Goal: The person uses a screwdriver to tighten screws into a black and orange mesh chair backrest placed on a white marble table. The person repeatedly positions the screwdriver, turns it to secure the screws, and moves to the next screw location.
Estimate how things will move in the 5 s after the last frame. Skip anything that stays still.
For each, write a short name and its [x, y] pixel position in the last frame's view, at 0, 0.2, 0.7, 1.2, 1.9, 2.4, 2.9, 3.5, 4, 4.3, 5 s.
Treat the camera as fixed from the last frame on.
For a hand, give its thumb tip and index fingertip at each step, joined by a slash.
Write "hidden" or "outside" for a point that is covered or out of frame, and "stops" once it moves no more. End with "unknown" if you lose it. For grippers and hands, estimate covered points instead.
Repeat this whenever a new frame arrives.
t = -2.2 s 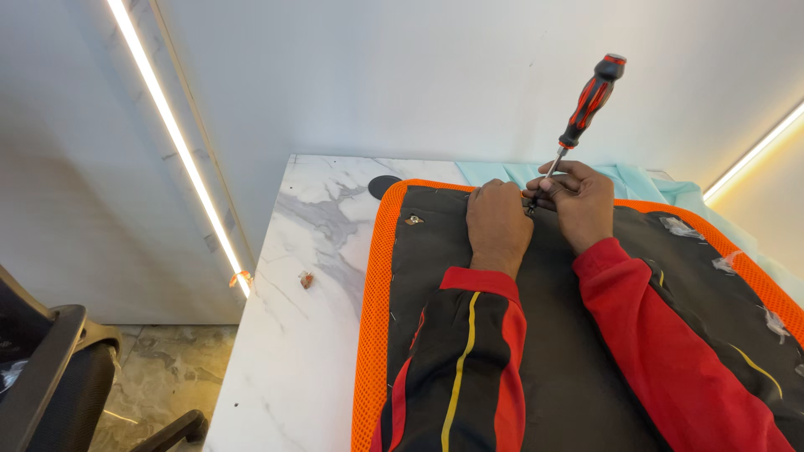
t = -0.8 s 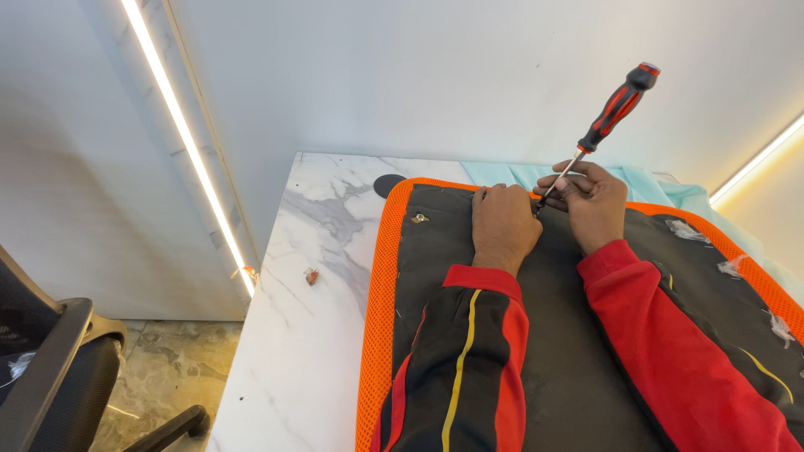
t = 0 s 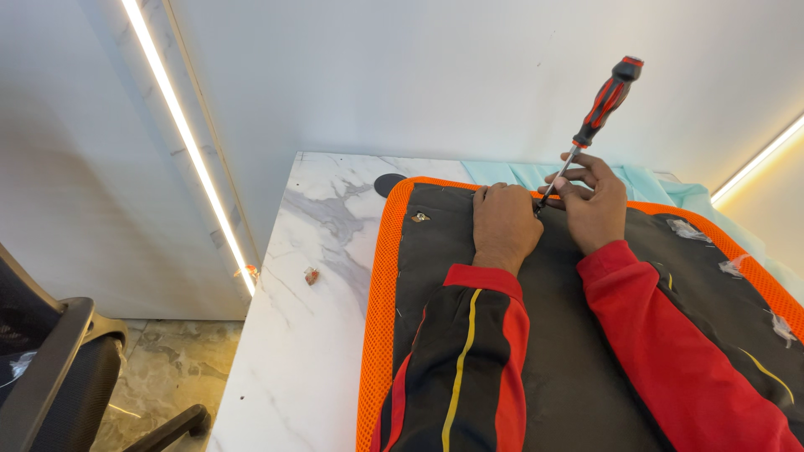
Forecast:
red and black screwdriver: [593, 122] [591, 122] [595, 129] [578, 124] [607, 134] [592, 129] [592, 129] [601, 133] [589, 124] [594, 131] [600, 133]
right hand: [559, 180]/[565, 158] [559, 182]/[560, 162] [556, 179]/[550, 167] [546, 182]/[551, 172] [557, 179]/[566, 171] [552, 181]/[560, 170] [555, 179]/[546, 166] [557, 176]/[553, 171] [554, 181]/[550, 168] [554, 182]/[550, 165] [557, 178]/[552, 161]

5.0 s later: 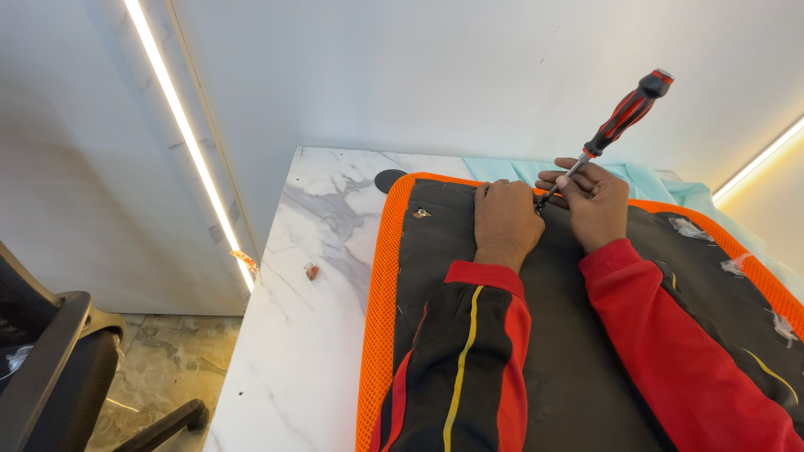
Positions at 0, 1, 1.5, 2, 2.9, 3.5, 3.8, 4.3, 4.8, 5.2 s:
red and black screwdriver: [605, 133] [598, 133] [598, 133] [590, 131] [592, 129] [595, 131] [588, 132] [573, 127] [581, 135] [600, 133]
right hand: [562, 178]/[556, 161] [558, 179]/[556, 171] [560, 182]/[552, 164] [552, 182]/[558, 173] [556, 184]/[551, 167] [557, 180]/[558, 170] [553, 184]/[559, 176] [554, 190]/[550, 168] [548, 190]/[545, 174] [554, 180]/[554, 171]

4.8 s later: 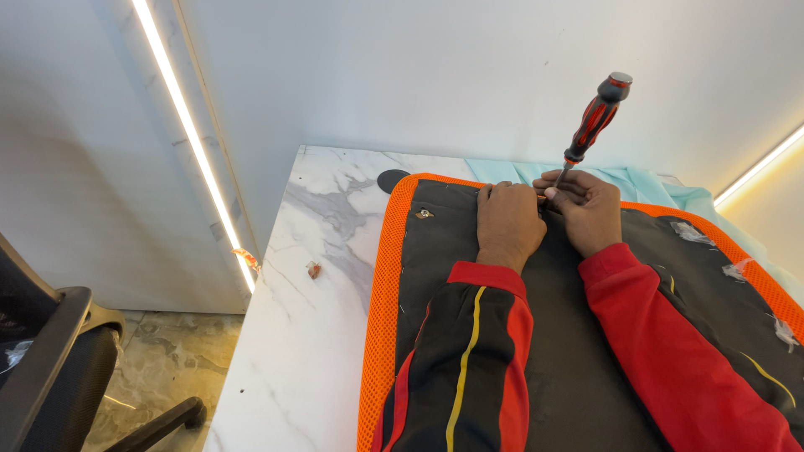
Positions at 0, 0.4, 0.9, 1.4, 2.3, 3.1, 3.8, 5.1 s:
red and black screwdriver: [584, 137] [603, 135] [603, 136] [606, 139] [594, 139] [604, 142] [548, 160] [751, 223]
left hand: [533, 215]/[529, 208] [532, 211]/[528, 207] [532, 212]/[530, 206] [532, 212]/[529, 207] [534, 216]/[529, 207] [516, 219]/[530, 199] [473, 249]/[481, 229] [669, 339]/[654, 279]
right hand: [550, 191]/[547, 176] [557, 181]/[557, 172] [562, 184]/[558, 171] [562, 185]/[557, 173] [557, 186]/[558, 180] [554, 187]/[559, 184] [507, 220]/[508, 210] [691, 263]/[691, 253]

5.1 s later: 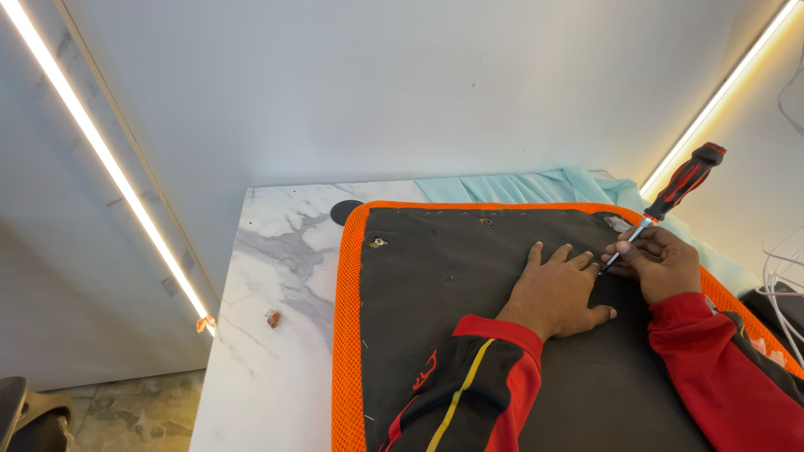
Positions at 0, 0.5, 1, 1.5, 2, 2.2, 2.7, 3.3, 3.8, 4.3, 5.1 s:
red and black screwdriver: [665, 201] [651, 199] [654, 198] [657, 198] [656, 193] [652, 191] [666, 196] [653, 187] [654, 187] [667, 191] [661, 187]

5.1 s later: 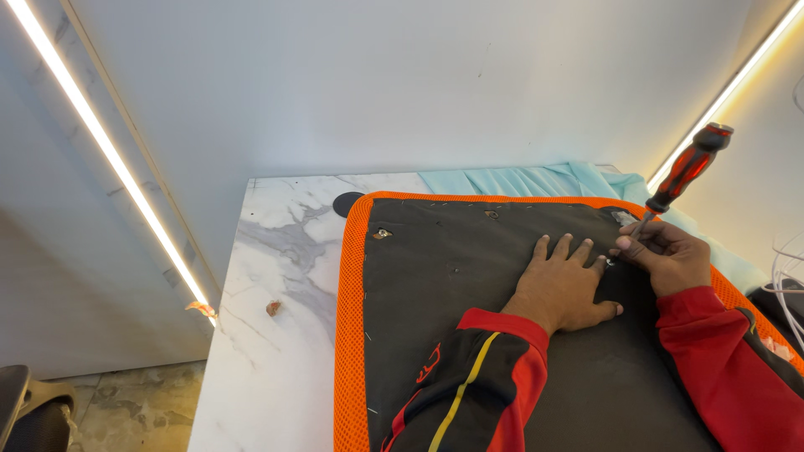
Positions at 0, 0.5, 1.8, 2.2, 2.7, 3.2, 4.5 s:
red and black screwdriver: [670, 188] [686, 192] [558, 216] [579, 241] stops
left hand: [617, 310]/[599, 258] [617, 311]/[598, 258] [568, 240]/[546, 219] [577, 270]/[574, 225] stops
right hand: [624, 241]/[625, 228] [636, 242]/[634, 222] [601, 270]/[626, 271] [629, 272]/[604, 250] [609, 266]/[615, 261] [607, 271]/[622, 268] [598, 267]/[604, 250]

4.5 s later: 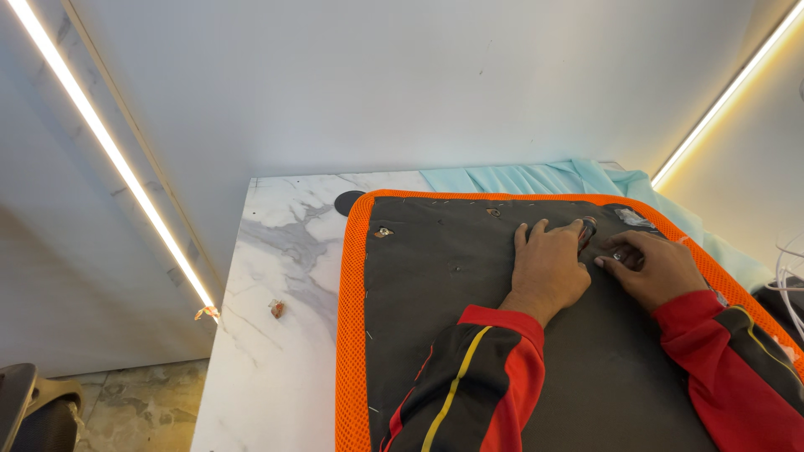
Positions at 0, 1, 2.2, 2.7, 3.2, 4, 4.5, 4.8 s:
red and black screwdriver: [583, 237] [583, 237] [583, 239] [582, 239] [582, 239] [573, 242] [557, 253] [557, 253]
silver screw: [617, 256] [617, 255] [621, 257] [622, 256] [627, 327] [532, 275] [472, 243] [448, 254]
left hand: [580, 264]/[577, 220] [581, 268]/[580, 223] [582, 266]/[572, 220] [582, 268]/[570, 217] [577, 265]/[570, 217] [580, 247]/[561, 207] [442, 249]/[454, 214] [422, 256]/[436, 210]
right hand: [603, 264]/[608, 246] [602, 267]/[612, 242] [615, 268]/[610, 238] [615, 266]/[613, 236] [639, 273]/[613, 256] [637, 320]/[626, 314] [482, 246]/[471, 235] [455, 256]/[438, 240]

